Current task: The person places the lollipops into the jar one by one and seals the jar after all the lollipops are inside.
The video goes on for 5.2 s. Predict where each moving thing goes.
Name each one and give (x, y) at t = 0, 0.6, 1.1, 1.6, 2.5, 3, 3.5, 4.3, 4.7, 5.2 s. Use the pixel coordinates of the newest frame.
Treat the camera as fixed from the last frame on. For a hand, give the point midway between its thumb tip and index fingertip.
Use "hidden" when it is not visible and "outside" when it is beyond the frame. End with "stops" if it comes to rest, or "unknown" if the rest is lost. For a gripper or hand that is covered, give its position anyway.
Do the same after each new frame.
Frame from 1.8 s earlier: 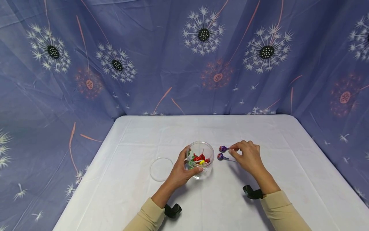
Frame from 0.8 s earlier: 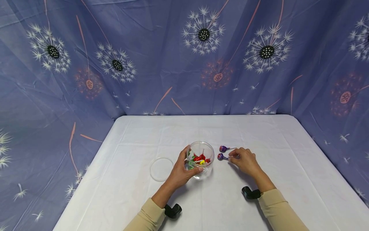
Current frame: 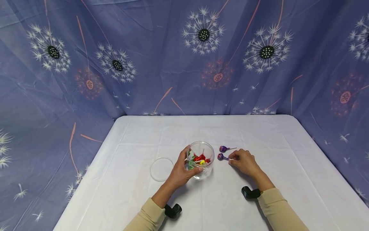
purple lollipop: (222, 157) (222, 157) (224, 157) (226, 159) (226, 150) (221, 147) (212, 148) (204, 155) (203, 156) (206, 160)
right hand: (233, 161) (234, 160) (235, 157) (235, 154) (231, 145) (227, 141) (217, 142) (206, 150) stops

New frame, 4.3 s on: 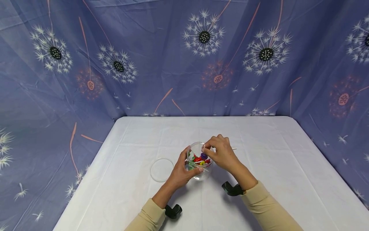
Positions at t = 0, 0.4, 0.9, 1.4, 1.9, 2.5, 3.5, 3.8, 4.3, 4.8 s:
right hand: (206, 151) (205, 153) (206, 150) (213, 144) (221, 141) (227, 143) (234, 148) stops

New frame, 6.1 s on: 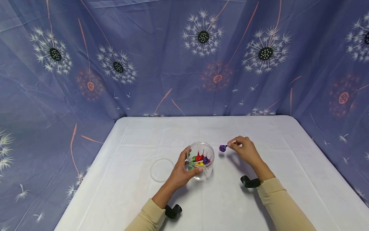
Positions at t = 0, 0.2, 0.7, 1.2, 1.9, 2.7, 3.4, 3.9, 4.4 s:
purple lollipop: (224, 148) (224, 147) (220, 145) (215, 145) (202, 151) (198, 157) hidden hidden hidden
right hand: (232, 144) (231, 143) (226, 141) (219, 140) (206, 147) (199, 151) (201, 149) (209, 145) (213, 152)

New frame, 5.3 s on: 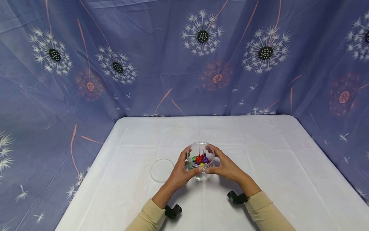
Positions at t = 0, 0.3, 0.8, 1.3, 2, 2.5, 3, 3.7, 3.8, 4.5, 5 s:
clear round jar lid: (162, 170) (162, 170) (162, 170) (162, 170) (162, 170) (162, 170) (163, 170) (170, 159) (170, 159) (174, 158) (173, 152)
left hand: (199, 157) (199, 157) (192, 159) (181, 162) (167, 166) (164, 170) (164, 169) (170, 161) (171, 160) (175, 159) (176, 152)

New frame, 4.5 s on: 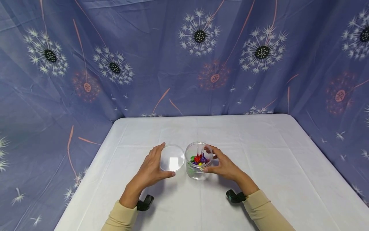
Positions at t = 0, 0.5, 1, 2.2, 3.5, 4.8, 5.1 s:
clear round jar lid: (172, 158) (170, 153) (177, 148) (199, 148) (199, 154) stops
left hand: (173, 159) (174, 153) (179, 146) (204, 148) (197, 155) stops

